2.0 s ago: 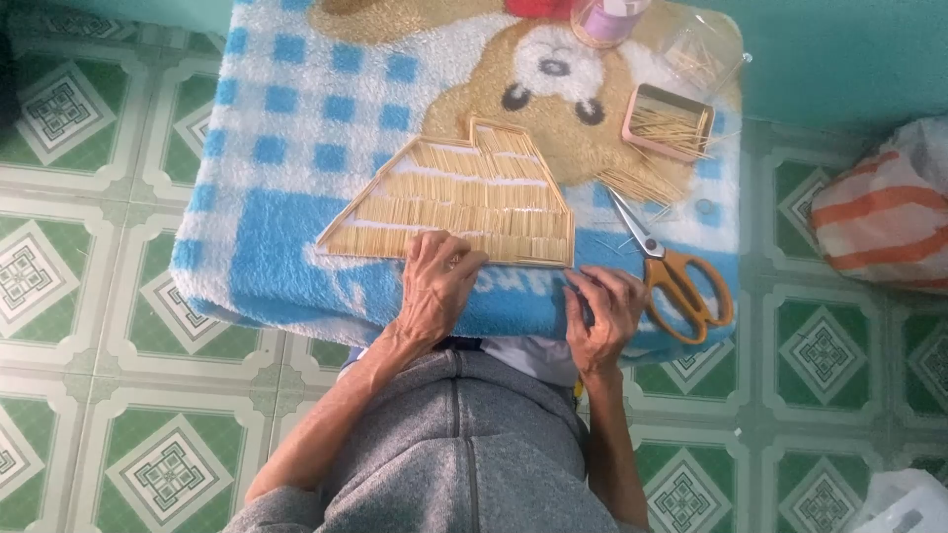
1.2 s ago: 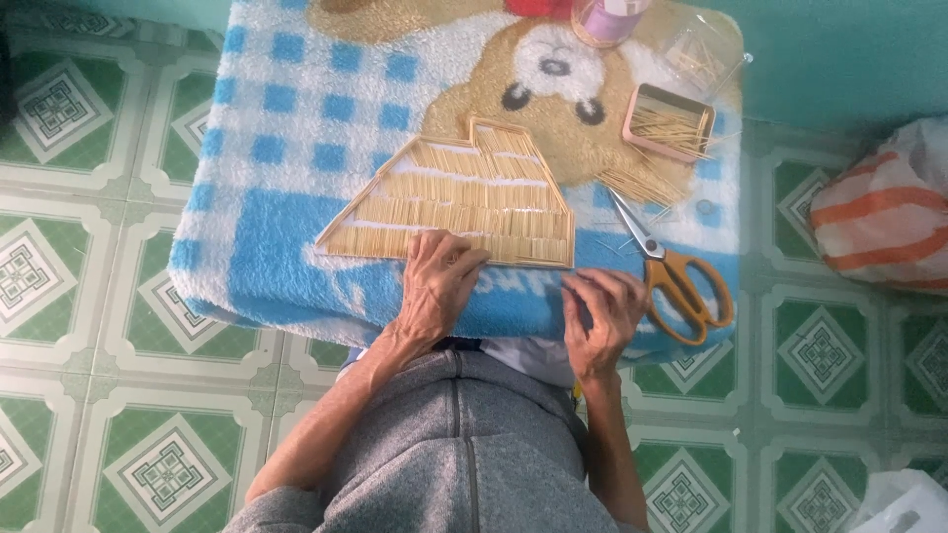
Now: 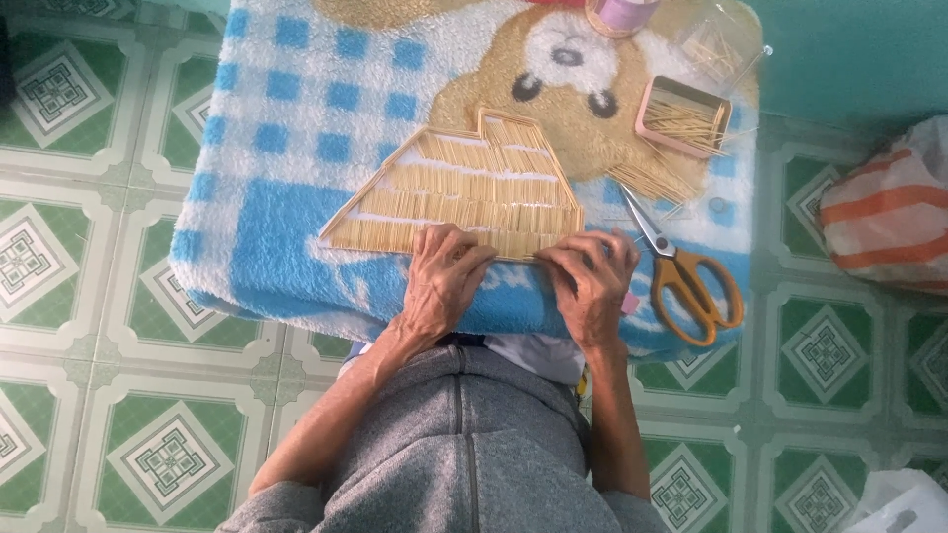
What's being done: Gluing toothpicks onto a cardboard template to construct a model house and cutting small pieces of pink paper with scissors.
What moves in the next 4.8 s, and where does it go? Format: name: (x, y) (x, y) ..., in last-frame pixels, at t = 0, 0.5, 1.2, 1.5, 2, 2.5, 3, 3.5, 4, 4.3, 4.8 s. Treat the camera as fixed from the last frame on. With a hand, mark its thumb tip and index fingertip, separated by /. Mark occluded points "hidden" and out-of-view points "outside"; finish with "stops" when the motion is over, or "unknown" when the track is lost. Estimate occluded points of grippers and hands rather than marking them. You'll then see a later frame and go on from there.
left hand: (486, 256)/(488, 257) (483, 256)/(486, 254) (484, 250)/(488, 251) (489, 249)/(493, 249) (487, 249)/(493, 246) (487, 250)/(492, 248) (486, 251)/(491, 249) (488, 251)/(493, 250) (487, 253)/(494, 254) (594, 253)/(605, 249) (578, 301)/(596, 299)
right hand: (541, 252)/(542, 254) (543, 255)/(545, 254) (659, 249)/(662, 252) (686, 222)/(695, 225) (669, 213)/(675, 224) (682, 217)/(688, 220) (647, 241)/(648, 243) (641, 189)/(651, 195) (666, 194)/(671, 197) (680, 202)/(685, 205) (648, 181)/(655, 186)

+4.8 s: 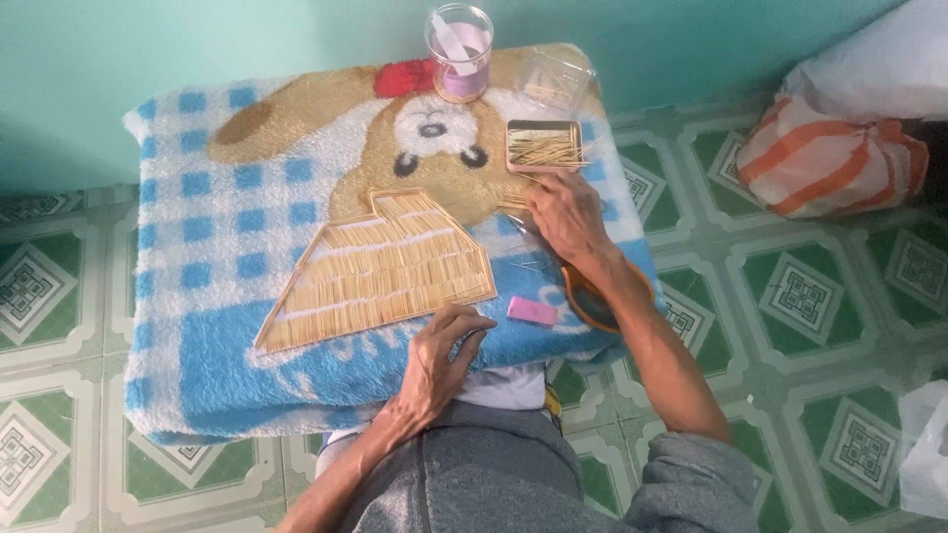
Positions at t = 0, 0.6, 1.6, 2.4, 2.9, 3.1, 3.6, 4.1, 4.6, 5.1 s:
orange-handled scissors: (573, 280) (573, 280) (573, 280) (579, 273) (600, 291) (609, 307) (574, 369) (577, 372) (580, 336) (579, 265)
thin wooden toothpick: hidden (534, 202) (558, 235) (494, 319) (485, 323) (493, 319) (502, 332) (511, 342) (510, 343) (482, 337)
left hand: (482, 330)/(495, 324) (501, 277)/(510, 267) (564, 235)/(550, 235) (490, 325)/(489, 321) (495, 340)/(488, 325) (499, 339)/(497, 320) (497, 353)/(505, 333) (501, 360)/(513, 336) (509, 365)/(517, 343) (484, 359)/(486, 337)
right hand: (532, 207)/(540, 209) (529, 207)/(538, 204) (552, 238)/(560, 239) (594, 296)/(599, 279) (615, 324)/(629, 301) (616, 348)/(632, 319) (568, 395)/(591, 354) (564, 415)/(588, 354) (586, 358)/(602, 332) (522, 317)/(523, 301)

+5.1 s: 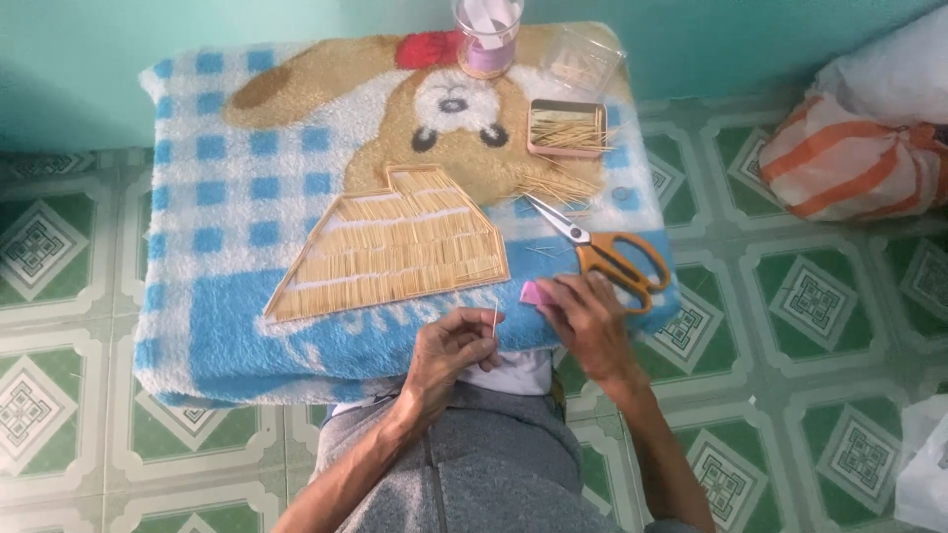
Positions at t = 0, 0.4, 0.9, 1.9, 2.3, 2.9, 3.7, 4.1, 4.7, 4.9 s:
small pink block: (538, 293) (510, 313) (464, 370) (429, 376) (449, 327) (422, 332) stops
thin wooden toothpick: (495, 320) (491, 347) (469, 349) (470, 340) (408, 330) (413, 297) (406, 298) (408, 298) (422, 298) (423, 297)
left hand: (495, 342)/(499, 320) (490, 383)/(494, 340) (467, 384)/(473, 344) (462, 381)/(469, 350) (396, 345)/(407, 332) (394, 300)/(406, 299) (393, 303)/(393, 298) stops
right hand: (536, 302)/(537, 286) (531, 324)/(520, 308) (492, 371)/(484, 363) (487, 361)/(468, 356) (505, 319)/(496, 307) (420, 295)/(426, 293) (421, 290)/(422, 291) (421, 293)/(422, 292) (450, 309)/(464, 278) (461, 310)/(478, 279)

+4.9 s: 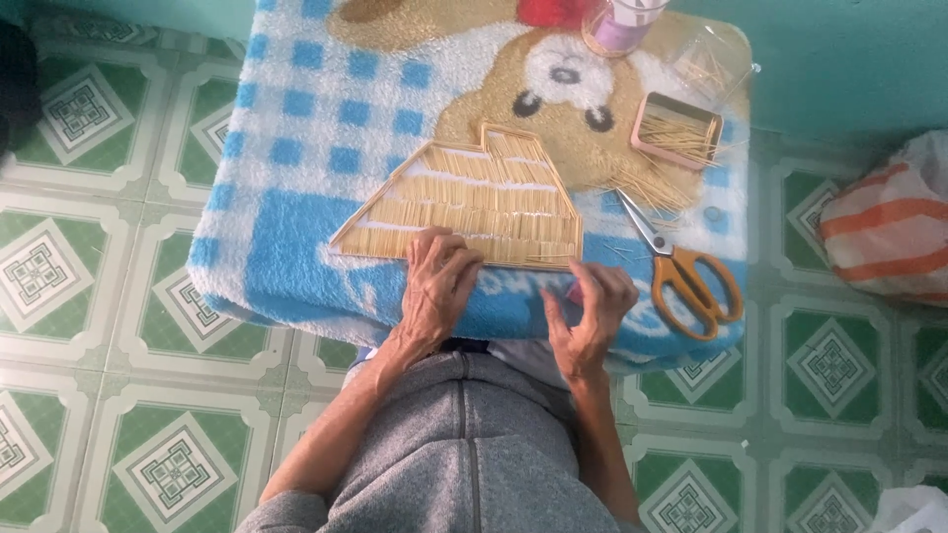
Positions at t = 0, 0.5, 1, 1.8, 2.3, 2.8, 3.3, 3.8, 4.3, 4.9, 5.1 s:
thin wooden toothpick: hidden hidden hidden hidden hidden hidden hidden hidden hidden (676, 191) (598, 295)
left hand: (477, 261)/(477, 262) (478, 262)/(480, 262) (483, 260)/(484, 264) (483, 258)/(483, 259) (481, 257)/(481, 260) (480, 258)/(480, 261) (469, 252)/(479, 245) (463, 264)/(473, 258) (460, 292)/(466, 284) (509, 290)/(519, 283) (591, 310)/(594, 303)
right hand: (542, 288)/(572, 261) (552, 263)/(560, 250) (555, 262)/(561, 261) (537, 260)/(539, 262) (536, 261)/(533, 261) (518, 259)/(521, 260) (519, 259)/(522, 260) (646, 241)/(649, 243) (690, 206)/(692, 218) (681, 193)/(681, 198) (603, 315)/(597, 320)

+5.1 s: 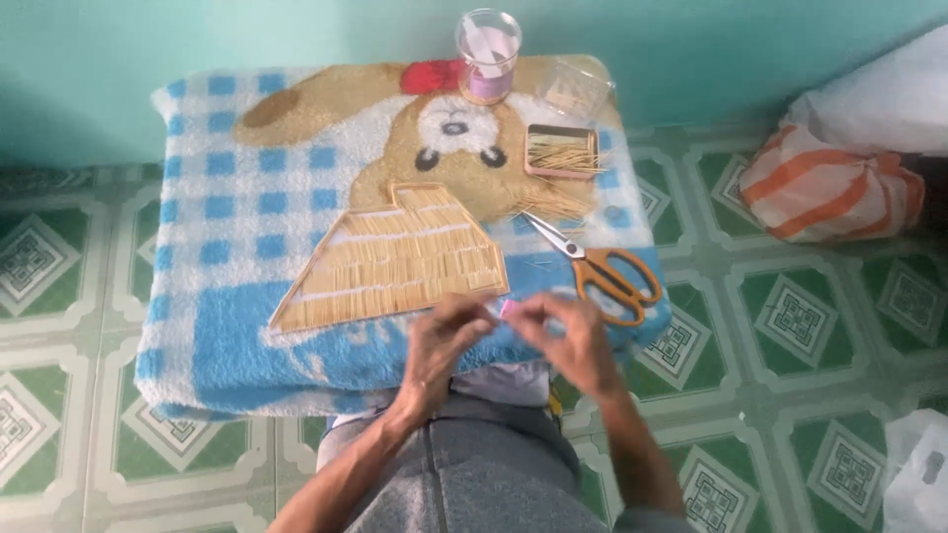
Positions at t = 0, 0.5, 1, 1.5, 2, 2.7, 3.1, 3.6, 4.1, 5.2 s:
small pink block: (510, 309) (510, 309) (460, 357) (451, 369) (502, 311) (525, 315) stops
thin wooden toothpick: (501, 308) (464, 369) (458, 380) (447, 387) (414, 345) (419, 304) (410, 311) stops
left hand: (494, 323)/(500, 315) (459, 361)/(462, 356) (463, 392)/(461, 370) (452, 393)/(451, 380) (413, 350)/(415, 345) (401, 305)/(409, 301) (398, 314)/(395, 309) stops
right hand: (510, 324)/(510, 330) (505, 333)/(505, 333) (483, 371)/(471, 360) (477, 388)/(465, 369) (509, 322)/(507, 313) (427, 298)/(431, 297) (422, 302)/(426, 309) stops

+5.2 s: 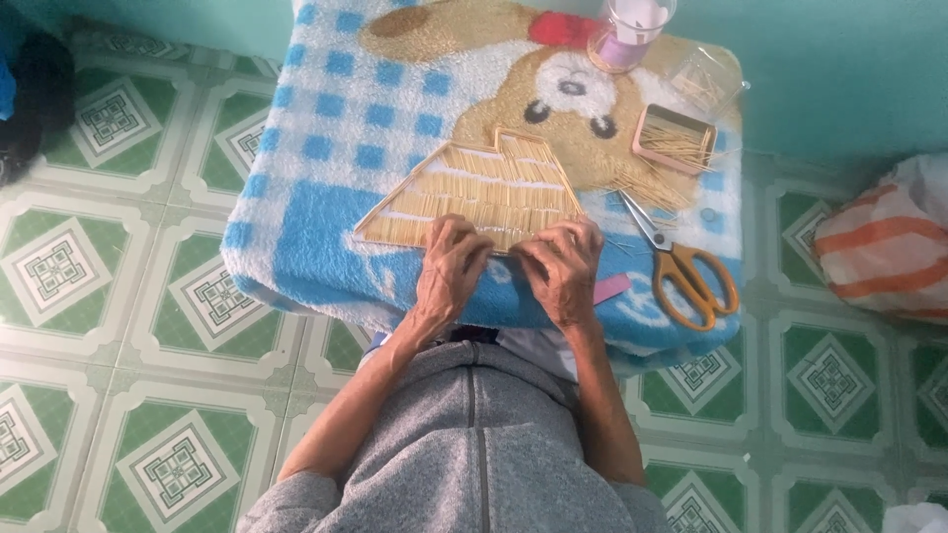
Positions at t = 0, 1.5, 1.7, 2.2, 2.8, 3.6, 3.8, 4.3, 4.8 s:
thin wooden toothpick: (501, 255) (548, 257) (553, 256) (556, 257) (560, 256) hidden hidden hidden hidden
left hand: (489, 248)/(490, 249) (525, 258)/(522, 250) (545, 260)/(539, 250) (542, 254)/(541, 250) (541, 254)/(540, 249) (543, 249)/(541, 249) (542, 247)/(542, 251) (543, 248)/(541, 248) (528, 241)/(532, 235)
right hand: (517, 248)/(519, 250) (578, 258)/(584, 249) (573, 258)/(578, 248) (576, 256)/(578, 252) (582, 250)/(582, 251) (652, 214)/(656, 220) (599, 240)/(602, 241) (565, 250)/(568, 249) (572, 247)/(577, 250)

